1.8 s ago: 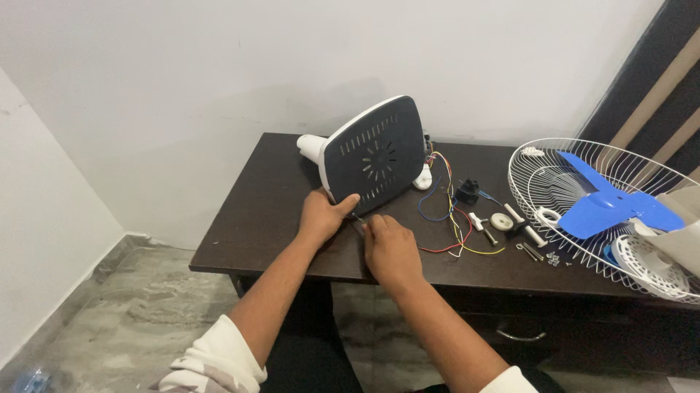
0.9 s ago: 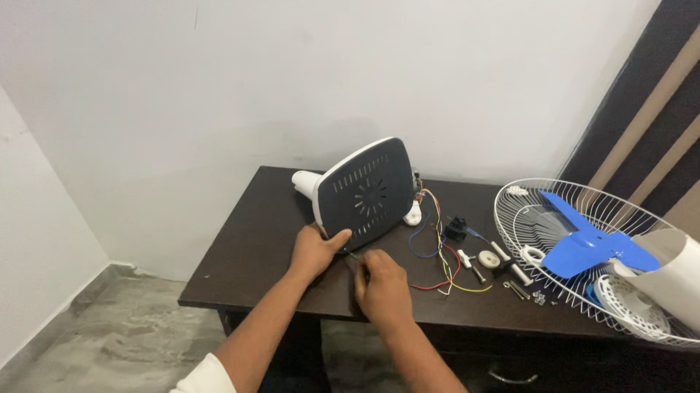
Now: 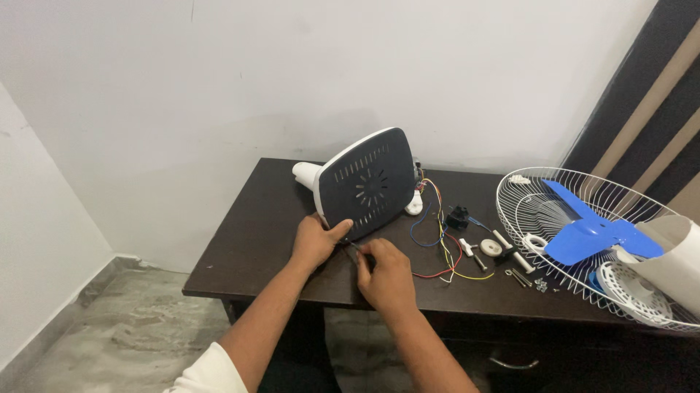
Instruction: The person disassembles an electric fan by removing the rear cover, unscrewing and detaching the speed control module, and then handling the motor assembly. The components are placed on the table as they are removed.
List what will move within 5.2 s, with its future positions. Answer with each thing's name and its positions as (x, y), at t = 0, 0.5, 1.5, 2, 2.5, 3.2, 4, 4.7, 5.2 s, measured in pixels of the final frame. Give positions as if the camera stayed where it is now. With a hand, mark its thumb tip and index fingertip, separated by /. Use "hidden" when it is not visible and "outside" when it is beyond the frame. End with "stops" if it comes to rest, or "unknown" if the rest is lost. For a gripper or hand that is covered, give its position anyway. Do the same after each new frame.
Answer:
right hand: (360, 255)/(364, 252) (364, 249)/(369, 250) (361, 252)/(368, 253) (359, 252)/(362, 250) (359, 250)/(373, 254) (359, 257)/(363, 249) (358, 253)/(361, 248) (365, 241)/(373, 250) (366, 243)/(372, 250)

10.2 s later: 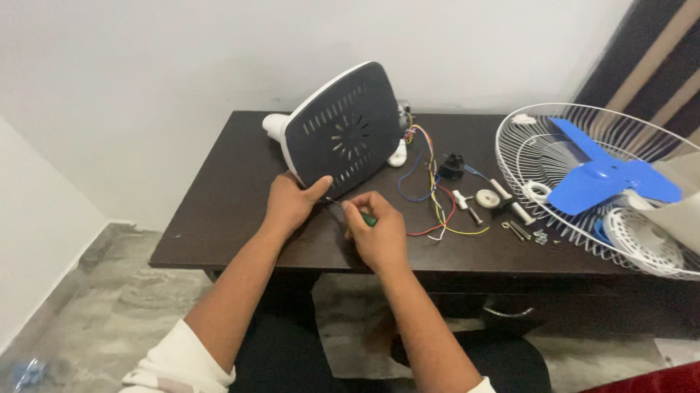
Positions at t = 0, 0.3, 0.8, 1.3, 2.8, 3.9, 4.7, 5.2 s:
green-handled screwdriver: (361, 215) (357, 200) (350, 191) (335, 191) hidden (367, 212) stops
small metal screw: (327, 199) (327, 199) (327, 199) (327, 199) hidden (555, 244) (547, 245) (539, 243)
right hand: (347, 203)/(349, 205) (340, 209)/(343, 203) (342, 214)/(347, 211) (344, 206)/(344, 202) (325, 202)/(332, 200) (563, 247)/(567, 247) (551, 254)/(557, 245) (546, 255)/(546, 244)

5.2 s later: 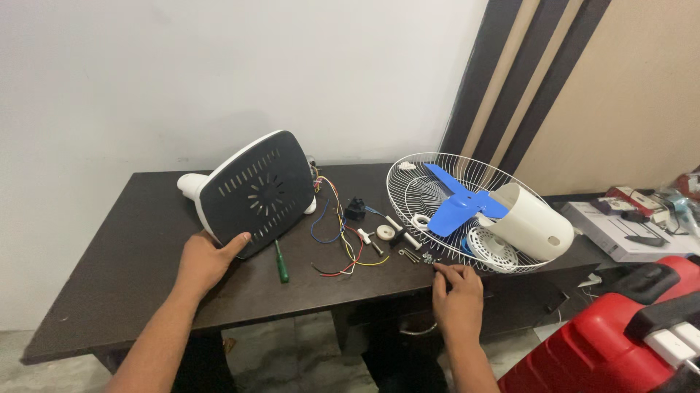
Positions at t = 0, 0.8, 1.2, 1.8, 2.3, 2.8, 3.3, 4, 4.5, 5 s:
black vented cover plate: (259, 193) (231, 200) (223, 202) (218, 202) (219, 209) stops
white plastic fan base: (200, 189) (130, 162) (123, 146) (116, 146) (111, 155) (112, 161) (130, 167) (140, 161) (158, 166) (157, 174)
left hand: (248, 237)/(232, 240) (195, 227)/(152, 212) (184, 230)/(149, 215) (169, 227)/(145, 219) (147, 224)/(150, 224) (169, 222)/(147, 223) (179, 223)/(150, 227) (176, 223)/(151, 227) (170, 222)/(151, 229) (171, 223)/(147, 222)
right hand: (438, 274)/(437, 265) (310, 261)/(311, 256) (292, 258)/(293, 249) (282, 221)/(293, 202) (293, 214)/(293, 215) (287, 221)/(295, 219) (272, 228)/(297, 217) (269, 225)/(296, 217) (272, 219)/(295, 214) (277, 217)/(297, 214)

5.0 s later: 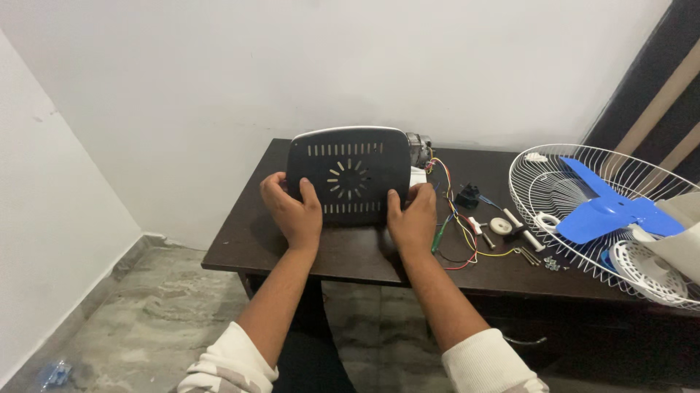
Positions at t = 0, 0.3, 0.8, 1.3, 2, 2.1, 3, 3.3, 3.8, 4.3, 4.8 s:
black vented cover plate: (348, 178) (347, 178) (347, 177) (350, 184) (448, 153) (527, 137) (556, 190) (555, 187) (559, 196) stops
white plastic fan base: (349, 129) (347, 128) (341, 127) (341, 173) (341, 173) (341, 173) (341, 173) (341, 173) (341, 173) (341, 173) (332, 177)
green-handled screwdriver: (440, 235) (440, 235) (440, 235) (440, 235) (440, 235) (440, 235) (440, 235) (440, 235) (424, 232) (415, 189) (399, 214)
left hand: (305, 180)/(287, 176) (305, 186)/(281, 166) (296, 189)/(286, 163) (291, 181)/(281, 161) (304, 190)/(283, 150) (308, 191)/(279, 153) (321, 194)/(298, 154) (320, 195)/(303, 158) (316, 193)/(307, 164) (296, 191)/(262, 178) (292, 182)/(255, 172)
right hand: (393, 190)/(414, 191) (392, 191)/(411, 192) (396, 188)/(413, 187) (401, 188)/(413, 177) (499, 203)/(490, 193) (542, 198)/(531, 197) (537, 208)/(541, 203) (533, 208)/(539, 200) (419, 242)/(431, 221) (422, 204)/(424, 192) (394, 209)/(397, 203)

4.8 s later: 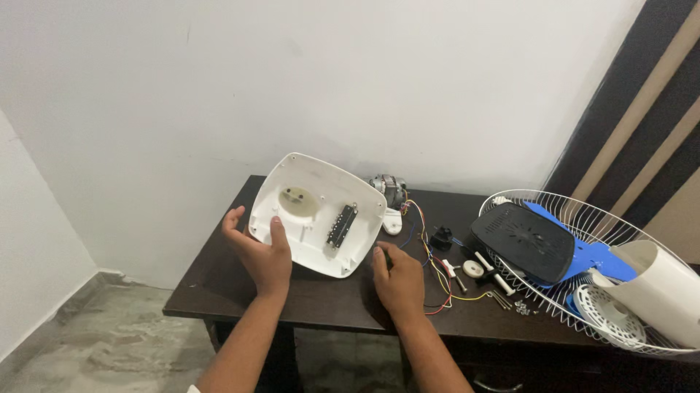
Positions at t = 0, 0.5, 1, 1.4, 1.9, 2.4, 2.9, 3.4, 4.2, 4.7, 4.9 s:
white plastic fan base: (317, 215) (324, 207) (333, 216) (336, 217) (341, 218) (343, 219) (356, 209) (337, 213) (337, 223) stops
green-handled screwdriver: (385, 255) (375, 265) (399, 255) (402, 245) (407, 246) (406, 247) (423, 247) (418, 252) (395, 257) (393, 260) (393, 261)
left hand: (276, 218)/(238, 207) (298, 234)/(264, 196) (295, 234)/(273, 187) (298, 227)/(271, 192) (302, 225)/(276, 195) (304, 222)/(281, 197) (353, 219)/(351, 219) (374, 242)/(339, 198) (354, 263)/(333, 213) (345, 270)/(332, 231) (341, 268)/(330, 236)
right hand: (377, 248)/(380, 242) (367, 257)/(366, 260) (390, 241)/(397, 249) (391, 240)/(402, 238) (393, 241)/(398, 242) (394, 241)/(398, 241) (403, 239)/(400, 244) (397, 241)/(398, 244) (385, 249)/(386, 249) stops

